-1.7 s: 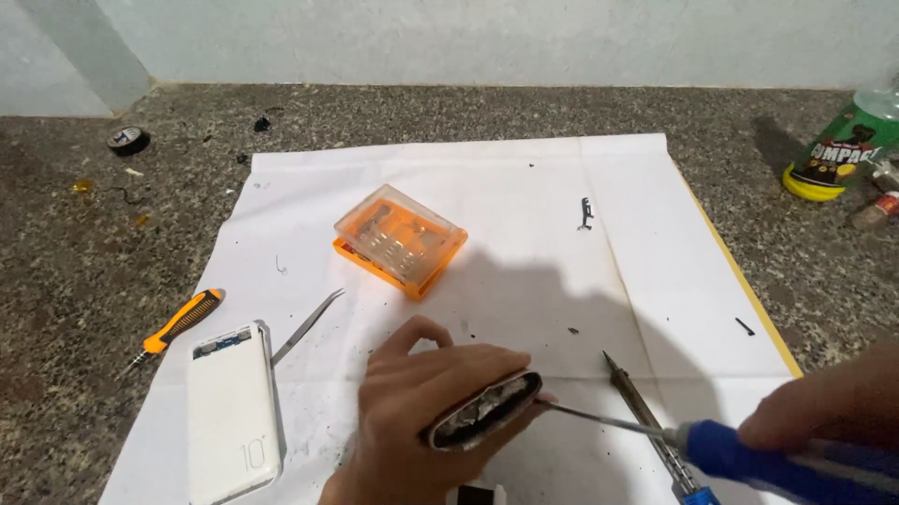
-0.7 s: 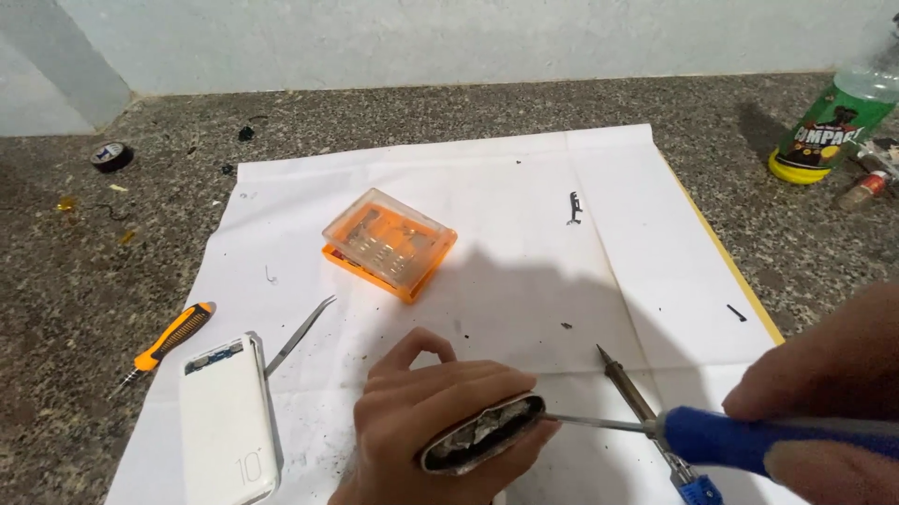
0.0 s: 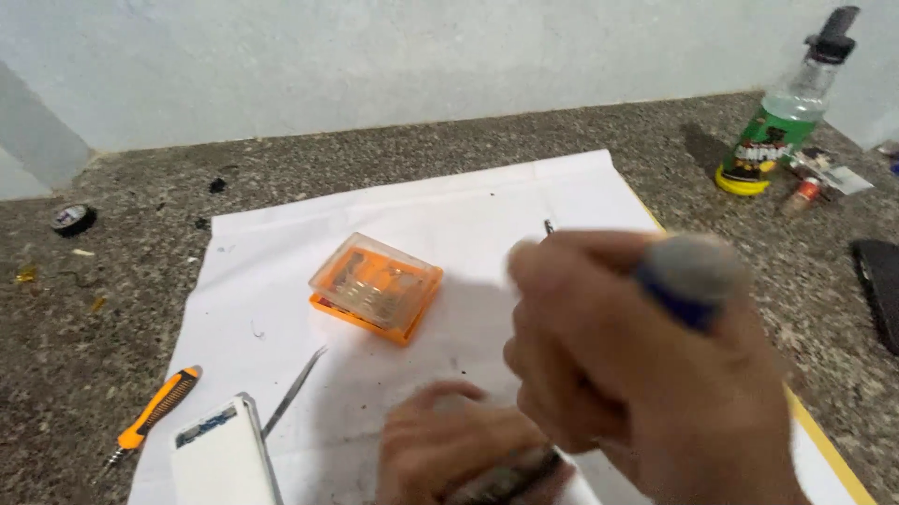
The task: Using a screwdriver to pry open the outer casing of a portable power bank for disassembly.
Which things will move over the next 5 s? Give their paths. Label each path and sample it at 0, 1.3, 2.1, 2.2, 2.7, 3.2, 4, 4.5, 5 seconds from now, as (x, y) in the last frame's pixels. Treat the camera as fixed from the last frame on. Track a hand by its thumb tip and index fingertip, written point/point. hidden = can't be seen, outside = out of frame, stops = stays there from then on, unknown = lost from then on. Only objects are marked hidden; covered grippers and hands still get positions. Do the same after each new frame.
blue-handled screwdriver: (653, 316) (596, 485) (568, 293) (568, 294) (609, 416) (572, 297) (591, 470) (596, 346) (605, 373)
open-ended power bank casing with dark interior: (508, 480) (439, 416) (449, 436) (445, 435) (445, 433) (462, 439) (442, 418) (448, 430) (441, 417)
left hand: (571, 461)/(562, 440) (499, 412)/(479, 384) (521, 415)/(488, 394) (519, 414)/(487, 394) (503, 413)/(488, 389) (535, 422)/(500, 398) (482, 411)/(492, 395) (513, 409)/(489, 390) (481, 413)/(498, 404)
right hand: (496, 268)/(590, 361) (606, 390)/(664, 502) (561, 192)/(592, 247) (571, 180)/(601, 247) (549, 230)/(615, 336) (559, 181)/(610, 253) (441, 372)/(458, 392) (546, 248)/(606, 339) outside

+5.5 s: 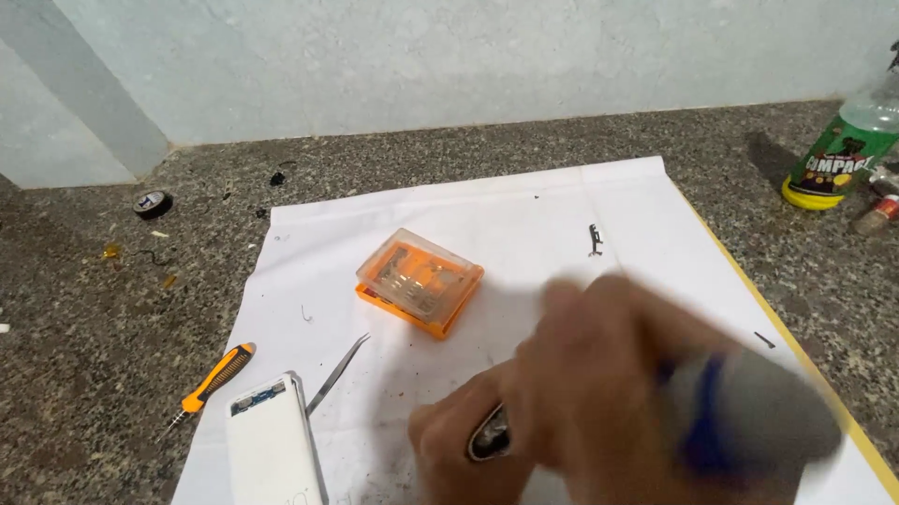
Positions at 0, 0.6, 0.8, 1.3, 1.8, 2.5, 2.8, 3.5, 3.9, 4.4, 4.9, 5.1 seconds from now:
blue-handled screwdriver: (660, 407) (645, 339) (608, 300) (577, 306) (632, 318) (673, 296) (677, 315) (653, 342) (589, 383) (620, 422) (661, 474) outside
open-ended power bank casing with dark interior: (490, 435) (491, 419) (483, 417) (471, 409) (479, 418) (483, 411) (495, 423) (475, 426) (461, 436) (503, 421) (476, 435) (480, 421)
left hand: (635, 375)/(610, 327) (544, 396)/(527, 379) (552, 394)/(520, 379) (538, 386)/(508, 368) (542, 394)/(517, 377) (552, 397)/(525, 378) (565, 408)/(538, 388) (547, 407)/(526, 386) (532, 392)/(501, 432) (564, 411)/(548, 390) (543, 415)/(529, 395) (540, 411)/(531, 396)
right hand: (590, 236)/(628, 378) (553, 257)/(612, 345) (590, 195)/(641, 275) (574, 217)/(615, 274) (595, 226)/(646, 323) (657, 175)/(719, 284) (625, 200)/(693, 307) (549, 243)/(605, 359) (481, 292)/(543, 408) unknown

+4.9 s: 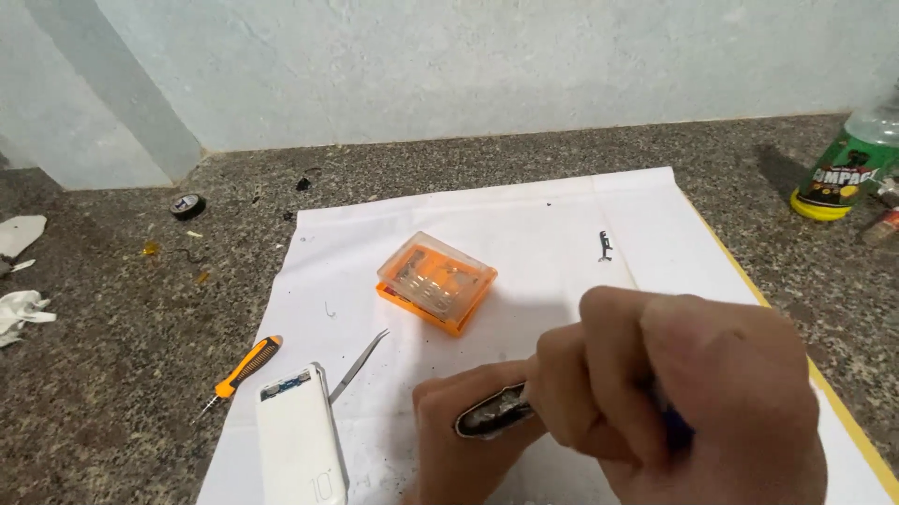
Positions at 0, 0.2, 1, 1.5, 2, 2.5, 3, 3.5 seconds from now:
blue-handled screwdriver: (660, 414) (708, 439) (735, 398) (719, 373) (717, 384) (723, 380) (728, 377) (734, 374)
open-ended power bank casing with dark interior: (494, 414) (498, 401) (507, 407) (507, 411) (509, 413) (500, 424) (490, 409) (519, 410)
left hand: (557, 398)/(545, 378) (555, 393)/(546, 379) (559, 390)/(540, 388) (580, 412)/(544, 380) (573, 405)/(557, 375) (552, 405)/(550, 398) (542, 397)/(541, 385) (578, 401)/(552, 373)
right hand: (656, 324)/(694, 434) (719, 360)/(714, 460) (737, 327)/(724, 419) (711, 289)/(709, 390) (703, 291)/(706, 399) (650, 402)/(666, 483) (624, 423)/outside (710, 296)/(737, 384)

